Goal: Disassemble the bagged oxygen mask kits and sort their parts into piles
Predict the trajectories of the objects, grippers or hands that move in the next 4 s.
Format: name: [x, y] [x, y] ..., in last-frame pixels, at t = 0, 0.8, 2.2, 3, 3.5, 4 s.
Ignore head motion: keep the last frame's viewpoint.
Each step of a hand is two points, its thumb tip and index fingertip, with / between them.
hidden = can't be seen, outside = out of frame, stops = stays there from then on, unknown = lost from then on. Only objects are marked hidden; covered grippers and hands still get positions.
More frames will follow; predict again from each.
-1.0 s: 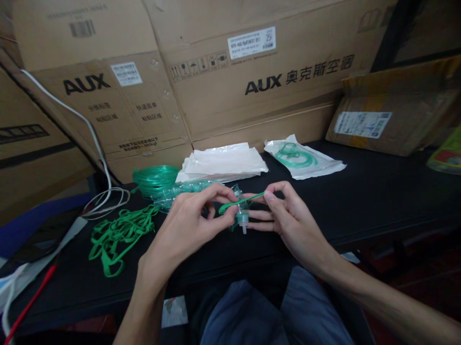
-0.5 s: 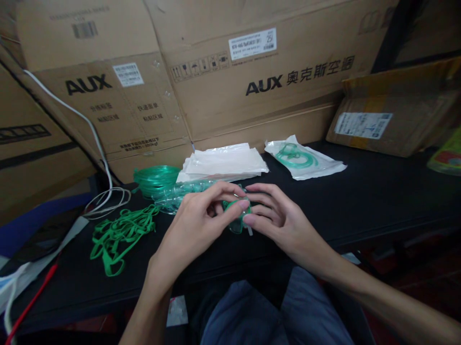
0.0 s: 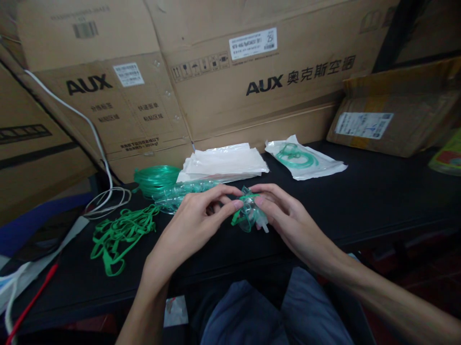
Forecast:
clear oxygen mask with green elastic strap: [250, 211] [264, 202] [254, 196] [254, 197] [253, 196] [248, 204]
left hand: [243, 204]/[246, 199] [233, 210]/[234, 199] [238, 194]/[241, 195] [234, 197]/[242, 183] [235, 201]/[242, 191] [238, 202]/[245, 184]
right hand: [252, 199]/[248, 192] [266, 184]/[258, 181] [259, 202]/[258, 177] [258, 200]/[259, 177] [256, 205]/[258, 177] [245, 222]/[252, 198]

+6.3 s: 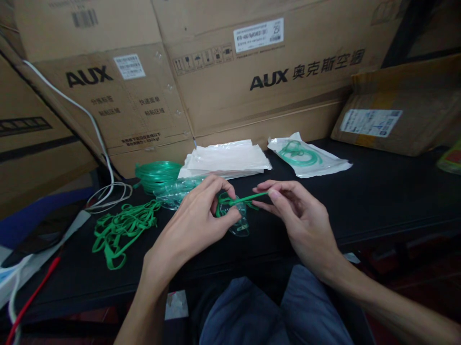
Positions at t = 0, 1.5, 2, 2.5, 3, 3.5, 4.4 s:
clear oxygen mask with green elastic strap: [236, 216] [252, 194] [255, 193] [257, 197] [258, 188] [254, 188] [285, 160]
left hand: [233, 208]/[235, 200] [243, 198]/[253, 204] [259, 201]/[256, 174] [247, 205]/[262, 176] [249, 198]/[260, 177] [247, 196]/[250, 211] [176, 177]/[186, 176]
right hand: [269, 189]/[268, 195] [256, 201]/[256, 179] [255, 209]/[258, 182] [262, 206]/[267, 185] [262, 199]/[261, 176] [253, 201]/[245, 180] [291, 145]/[272, 151]

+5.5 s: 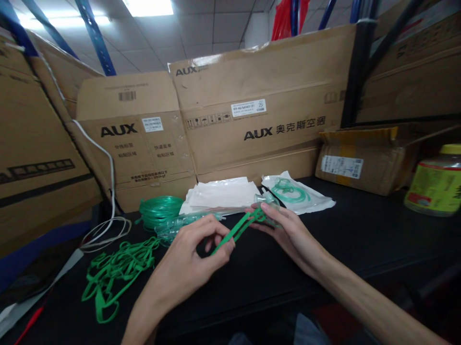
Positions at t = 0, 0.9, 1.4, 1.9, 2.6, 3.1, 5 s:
clear oxygen mask with green elastic strap: [267, 209] [271, 207] [266, 211] [262, 246] [273, 233] stops
translucent green oxygen tubing: [161, 207] [161, 207] [161, 207] [161, 207] [171, 204] [169, 206] [119, 132]
left hand: [232, 238]/[229, 247] [214, 250]/[214, 271] [239, 256]/[243, 259] [176, 204]/[176, 204] [174, 196]/[172, 201] [174, 198]/[171, 202] [82, 85]/[110, 99]
right hand: [264, 205]/[252, 205] [271, 197]/[261, 202] [259, 208]/[255, 208] [255, 259]/[250, 245] [262, 241]/[259, 237] stops

